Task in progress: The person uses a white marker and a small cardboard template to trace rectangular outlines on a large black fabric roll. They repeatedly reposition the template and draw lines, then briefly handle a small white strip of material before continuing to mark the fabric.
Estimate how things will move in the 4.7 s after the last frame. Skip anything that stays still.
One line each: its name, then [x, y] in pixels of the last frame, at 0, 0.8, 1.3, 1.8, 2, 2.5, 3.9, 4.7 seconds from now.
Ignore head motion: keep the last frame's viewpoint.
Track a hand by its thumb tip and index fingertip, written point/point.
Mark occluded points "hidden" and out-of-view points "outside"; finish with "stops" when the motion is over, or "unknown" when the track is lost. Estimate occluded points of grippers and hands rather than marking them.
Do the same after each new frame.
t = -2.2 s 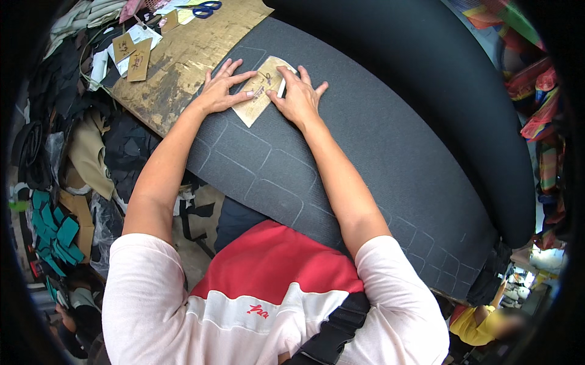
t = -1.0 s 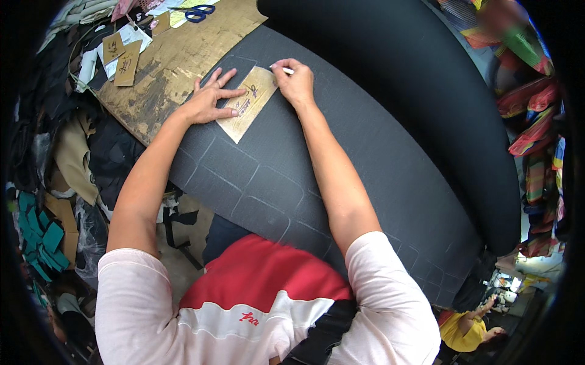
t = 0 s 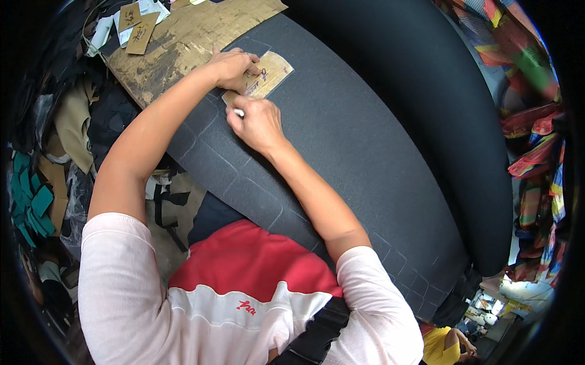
small cardboard template: [260, 80] [226, 78] [201, 60] [170, 69] [160, 75] [148, 137] [165, 152] [227, 48]
white marker stick: [238, 111] [415, 309] hidden hidden hidden [360, 268] [449, 40] [281, 66]
large black fabric roll with unrolled sheet: [355, 146] [351, 166] [351, 185] [337, 195] [335, 192] [334, 177] [334, 136] [336, 130]
left hand: [238, 93]/[257, 73] [228, 82]/[194, 67] [201, 65]/[186, 60] [169, 74]/[149, 70] [159, 80]/[141, 79] [142, 135]/[156, 135] [171, 140]/[180, 130] [232, 59]/[239, 61]
right hand: [232, 115]/[234, 113] [420, 283]/[415, 297] [405, 301]/[400, 308] [379, 317]/[375, 322] [381, 316]/[379, 324] [329, 265]/[358, 256] [410, 61]/[442, 38] [256, 63]/[272, 53]

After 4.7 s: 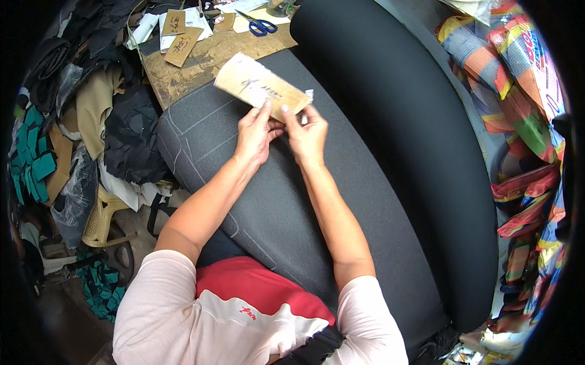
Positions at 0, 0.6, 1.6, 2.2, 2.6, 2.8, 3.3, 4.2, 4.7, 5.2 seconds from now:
small cardboard template: [261, 88] [271, 82] [266, 72] [267, 72] [267, 73] [268, 74] [268, 72] [264, 71] [270, 71] [273, 70]
white marker stick: [305, 116] hidden hidden [290, 67] [263, 79] [256, 84] [247, 80] [293, 47] [277, 68] [258, 96]
left hand: [263, 99]/[269, 102] [232, 57]/[236, 49] [246, 75]/[249, 57] [300, 105]/[282, 79] [306, 108]/[289, 85] [299, 108]/[285, 89] [294, 108]/[282, 89] [284, 92]/[274, 76] [267, 62]/[267, 73] [269, 72]/[259, 69]
right hand: [285, 109]/[299, 101] [259, 102]/[271, 86] [253, 87]/[264, 74] [289, 70]/[289, 63] [259, 87]/[258, 83] [255, 86]/[254, 84] [241, 79]/[243, 79] [287, 45]/[291, 49] [304, 60]/[307, 63] [256, 89]/[258, 91]

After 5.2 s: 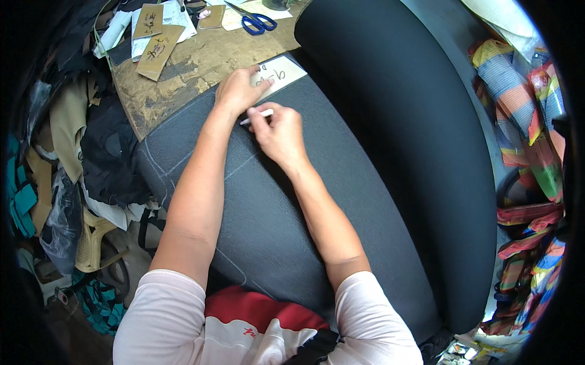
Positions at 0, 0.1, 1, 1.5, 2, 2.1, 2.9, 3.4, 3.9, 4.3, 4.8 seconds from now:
small cardboard template: [272, 78] [266, 79] [289, 114] [285, 104] [285, 104] [285, 105] [294, 101] [286, 107] [287, 105] [303, 109] [245, 187]
white marker stick: [257, 117] [297, 112] [330, 108] [319, 100] [314, 81] [315, 80] [279, 129] [253, 169] [309, 181] [354, 191] [269, 203]
left hand: [268, 81]/[254, 75] [263, 93]/[240, 73] [256, 133]/[236, 83] [282, 129]/[299, 111] [279, 126]/[296, 115] [279, 126]/[295, 114] [304, 77]/[292, 97] [304, 82]/[292, 86] [305, 90]/[293, 81] [283, 120]/[280, 111] [225, 194]/[239, 161]
right hand: [255, 108]/[257, 109] [280, 104]/[279, 103] [309, 109]/[332, 96] [311, 99]/[322, 92] [313, 76]/[314, 76] [314, 77]/[315, 78] [253, 118]/[257, 115] [257, 172]/[261, 161] [270, 146]/[272, 141] [351, 197]/[347, 187] [244, 217]/[271, 186]

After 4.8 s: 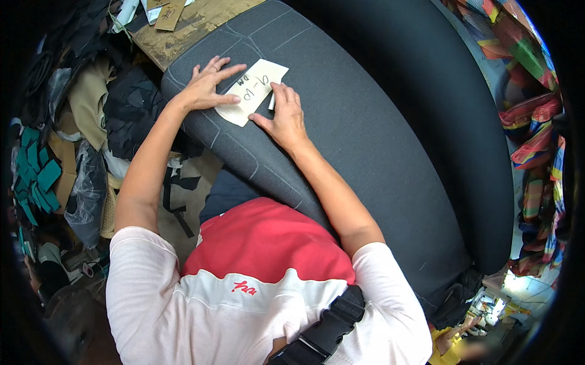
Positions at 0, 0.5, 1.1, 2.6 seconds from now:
small cardboard template: [251, 91] [246, 94] [247, 94] [268, 118]
white marker stick: [272, 100] [278, 65] hidden [293, 118]
left hand: [236, 102]/[245, 75] [233, 115]/[245, 84] [233, 111]/[244, 82] [254, 136]/[271, 102]
right hand: [253, 117]/[272, 84] [276, 64]/[277, 60] [262, 95]/[267, 92] [282, 117]/[288, 106]

